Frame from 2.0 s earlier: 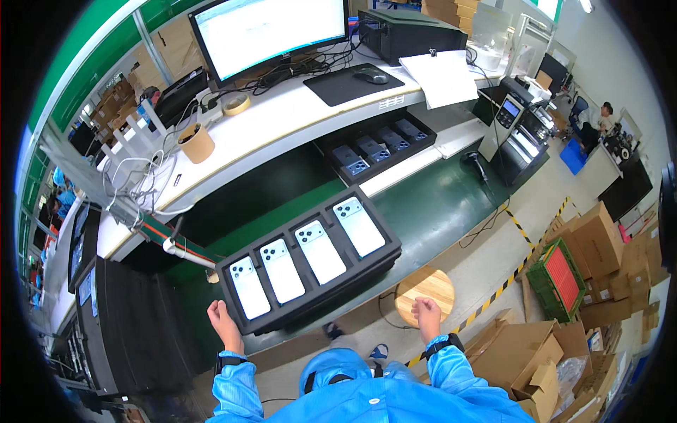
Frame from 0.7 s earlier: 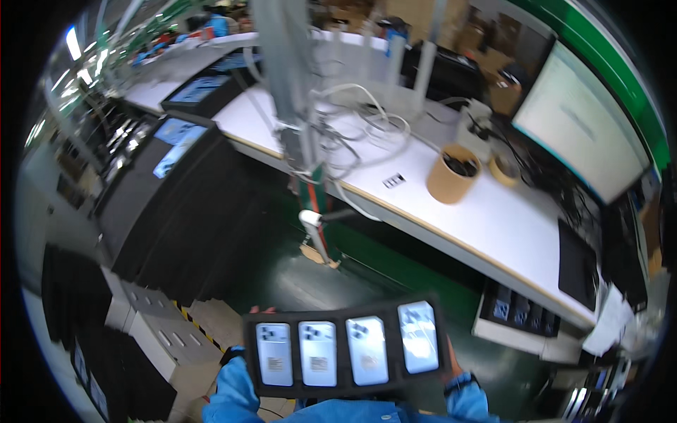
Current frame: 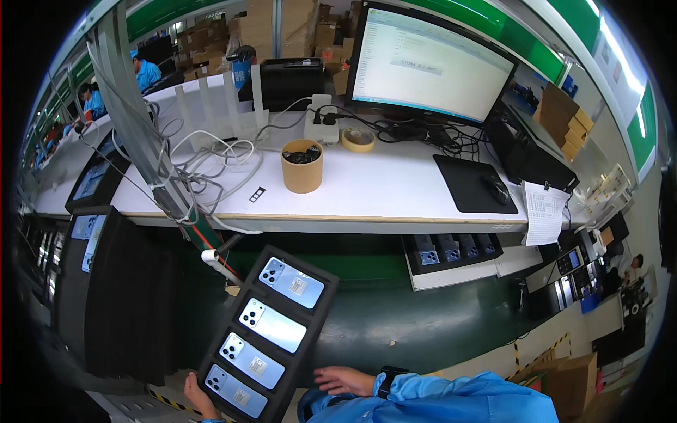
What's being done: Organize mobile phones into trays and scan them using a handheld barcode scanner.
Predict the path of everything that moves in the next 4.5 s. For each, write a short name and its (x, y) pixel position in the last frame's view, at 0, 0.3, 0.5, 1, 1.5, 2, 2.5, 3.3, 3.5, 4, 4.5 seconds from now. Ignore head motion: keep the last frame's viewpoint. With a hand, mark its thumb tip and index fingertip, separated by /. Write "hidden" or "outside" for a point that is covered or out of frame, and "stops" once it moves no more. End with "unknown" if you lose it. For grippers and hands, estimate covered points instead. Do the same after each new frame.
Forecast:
black foam phone tray: (264, 338) (272, 337) (276, 336) (312, 327) (364, 323) (426, 327) (423, 324) (427, 320) stops
stack of black foam phone trays: (273, 351) (286, 359) stops
blue smartphone: (236, 391) (253, 395) (265, 396) (354, 371) (423, 328) (475, 311) (466, 313) stops
blue smartphone: (252, 360) (264, 360) (271, 359) (325, 342) (386, 326) (444, 324) (439, 323) (447, 323) stops
blue smartphone: (273, 325) (279, 319) (281, 317) (299, 309) (346, 319) (409, 329) (408, 326) (418, 320) stops
blue smartphone: (291, 282) (292, 276) (288, 272) (274, 275) (301, 314) (371, 334) (374, 332) (385, 330) stops
left hand: (190, 374)/(199, 377) (205, 384)/(214, 386) (217, 394)/(222, 392) (318, 405)/(317, 405) (307, 350)/(313, 342) (346, 352)/(345, 351) (371, 352)/(360, 351) outside outside (378, 417)/(365, 416) (382, 384)/(369, 378)
right hand: (323, 368)/(316, 371) (302, 371)/(305, 366) (304, 373)/(313, 357) (384, 348)/(372, 345) (431, 338)/(424, 317) (489, 320)/(482, 318) (471, 309)/(470, 306) (418, 379)/(416, 376) (460, 364)/(459, 363) (492, 327)/(494, 323) (484, 320)/(486, 316)

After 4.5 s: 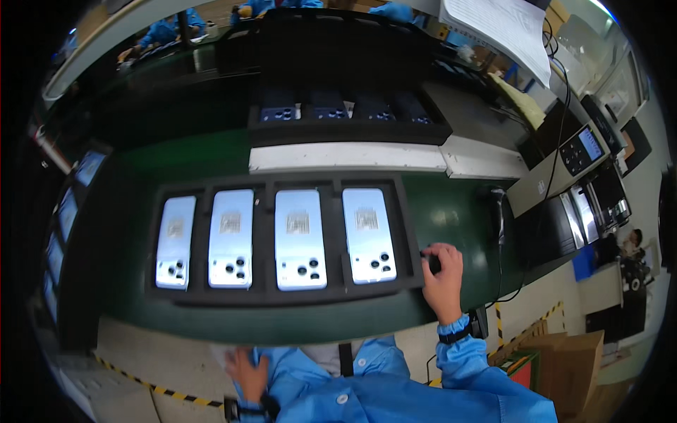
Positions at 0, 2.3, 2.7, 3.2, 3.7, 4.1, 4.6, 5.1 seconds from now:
black handheld barcode scanner: (497, 209) (487, 209) (435, 263) (461, 218) (453, 215) (456, 210) (452, 213) (446, 211)
left hand: (264, 359)/(245, 346) (157, 302)/(162, 302) (349, 206)/(353, 196) (391, 219)/(386, 200) (395, 220)/(386, 202) (389, 201)/(377, 185) (386, 204)/(373, 193) (388, 200)/(376, 187)
right hand: (425, 263)/(429, 254) (488, 210)/(477, 208) (419, 258)/(407, 262) (461, 234)/(464, 225) (456, 232)/(458, 231) (461, 231)/(462, 223) (451, 229)/(458, 223) (452, 229)/(455, 228)

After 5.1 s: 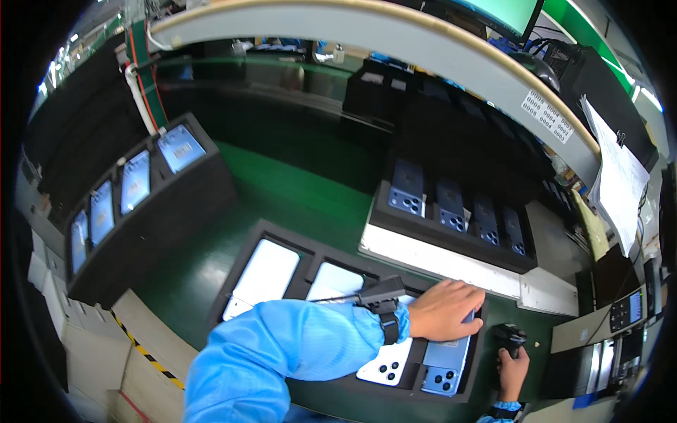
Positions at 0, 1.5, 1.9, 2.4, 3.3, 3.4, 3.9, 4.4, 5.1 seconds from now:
black handheld barcode scanner: (510, 342) (521, 351) (521, 351) hidden hidden hidden (516, 357) (439, 365) (491, 360)
white printed label: hidden (611, 351) (559, 360) hidden hidden hidden (450, 381) hidden hidden
left hand: (474, 322)/(469, 306) (465, 320)/(463, 305) (480, 322)/(474, 309) (491, 307)/(486, 292) (481, 322)/(479, 298) (475, 330)/(481, 310) (406, 322)/(421, 301) (408, 305)/(421, 294) (411, 312)/(418, 298)
right hand: (502, 349)/(504, 349) (609, 340)/(605, 335) (549, 366)/(542, 369) (472, 367)/(467, 374) (501, 351)/(504, 357) (517, 352)/(522, 353) (501, 375)/(508, 366) (419, 391)/(415, 384) (480, 382)/(478, 379)

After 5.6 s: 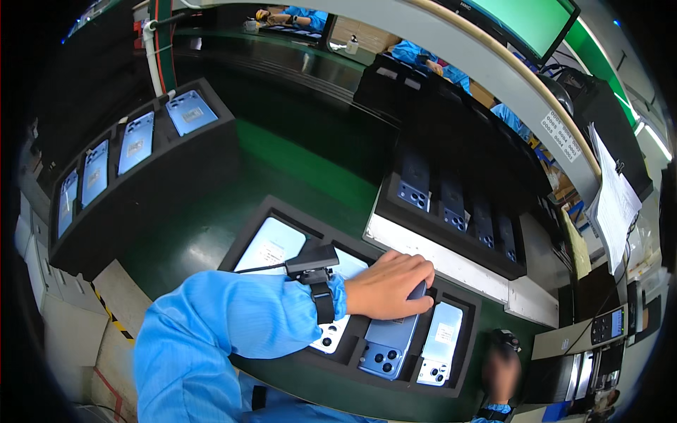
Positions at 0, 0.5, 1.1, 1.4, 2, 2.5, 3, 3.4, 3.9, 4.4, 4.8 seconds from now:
blue smartphone: (394, 330) (392, 327) (406, 342) (391, 333) (392, 336) (394, 324) (396, 329) (397, 330) stops
black handheld barcode scanner: (502, 351) (495, 345) (507, 352) (496, 336) (496, 340) (498, 350) stops
white printed label: hidden hidden hidden hidden hidden (589, 361) (589, 361) (603, 359) (599, 364) (410, 343) (400, 342)
left hand: (427, 303)/(422, 285) (418, 302)/(418, 285) (435, 304)/(434, 288) (424, 298)/(422, 283) (422, 299)/(418, 284) (404, 289)/(407, 274) (406, 291)/(405, 275) (409, 291)/(406, 275) (407, 292)/(409, 277) (410, 292)/(412, 278) (416, 299)/(416, 280)
right hand: (496, 355)/(499, 354) (488, 352)/(490, 352) (497, 353)/(497, 350) (493, 346)/(493, 345) (490, 347)/(490, 346) (576, 354)/(579, 355) (592, 369)/(588, 374) (599, 368)/(594, 363) (591, 355)/(589, 354) (413, 360)/(406, 370) (396, 363)/(407, 372)

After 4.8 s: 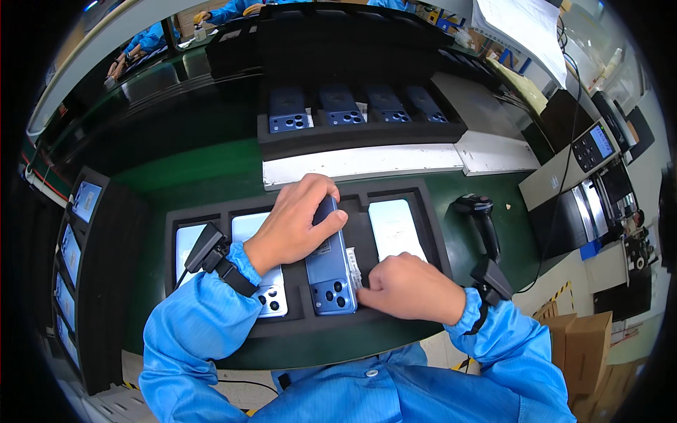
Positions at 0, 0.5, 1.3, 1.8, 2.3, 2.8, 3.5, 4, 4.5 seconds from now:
blue smartphone: (261, 270) (261, 270) (261, 270) (259, 276) (246, 278) (245, 279) (244, 279) (242, 274) (234, 282)
black handheld barcode scanner: (479, 220) (477, 214) (313, 278) (355, 266) (490, 215) stops
white printed label: (353, 270) (370, 283) hidden hidden hidden hidden hidden hidden hidden
left hand: (339, 219)/(331, 200) (312, 226)/(315, 198) (266, 224)/(279, 213) (278, 230)/(281, 220) (274, 215)/(263, 211) (268, 214)/(260, 210) (267, 218)/(256, 214) (256, 214)/(247, 211) (270, 211)/(261, 207)
right hand: (363, 291)/(383, 294) (479, 228)/(492, 207) (306, 312)/(302, 301) (374, 297)/(373, 290) (485, 221)/(494, 216) (540, 338)/(495, 375) (598, 359)/(548, 404) (627, 358)/(569, 385) (570, 405)/(523, 397)

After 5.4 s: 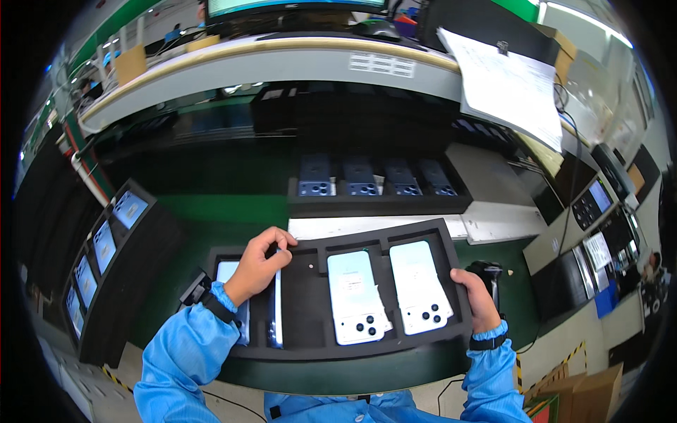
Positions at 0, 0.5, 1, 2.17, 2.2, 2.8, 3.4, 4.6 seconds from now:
black foam phone tray: (326, 296) (344, 299) stops
blue smartphone: (418, 287) (433, 289) stops
blue smartphone: (354, 297) (383, 296) stops
blue smartphone: (275, 301) (303, 303) (313, 305) (319, 301) stops
blue smartphone: (233, 301) (261, 307) (261, 307) (261, 307) (261, 307) (261, 307) (259, 306) (254, 304)
black handheld barcode scanner: (489, 277) (489, 277) (489, 277) (433, 278) (401, 284) (307, 314) (497, 284) (495, 271)
white printed label: (599, 251) (599, 251) (569, 270) hidden hidden hidden hidden hidden
left hand: (289, 256)/(284, 253) (308, 258)/(304, 252) (336, 261)/(327, 253) (275, 260)/(278, 252) (273, 258)/(277, 252) (280, 266)/(276, 250) (283, 275)/(275, 243) (276, 274)/(271, 253)
right hand: (455, 273)/(441, 278) (574, 248)/(570, 246) (560, 269)/(558, 264) (443, 283)/(462, 235) (412, 294)/(426, 239) (316, 334)/(320, 273) (497, 293)/(512, 261) (493, 278)/(504, 253)

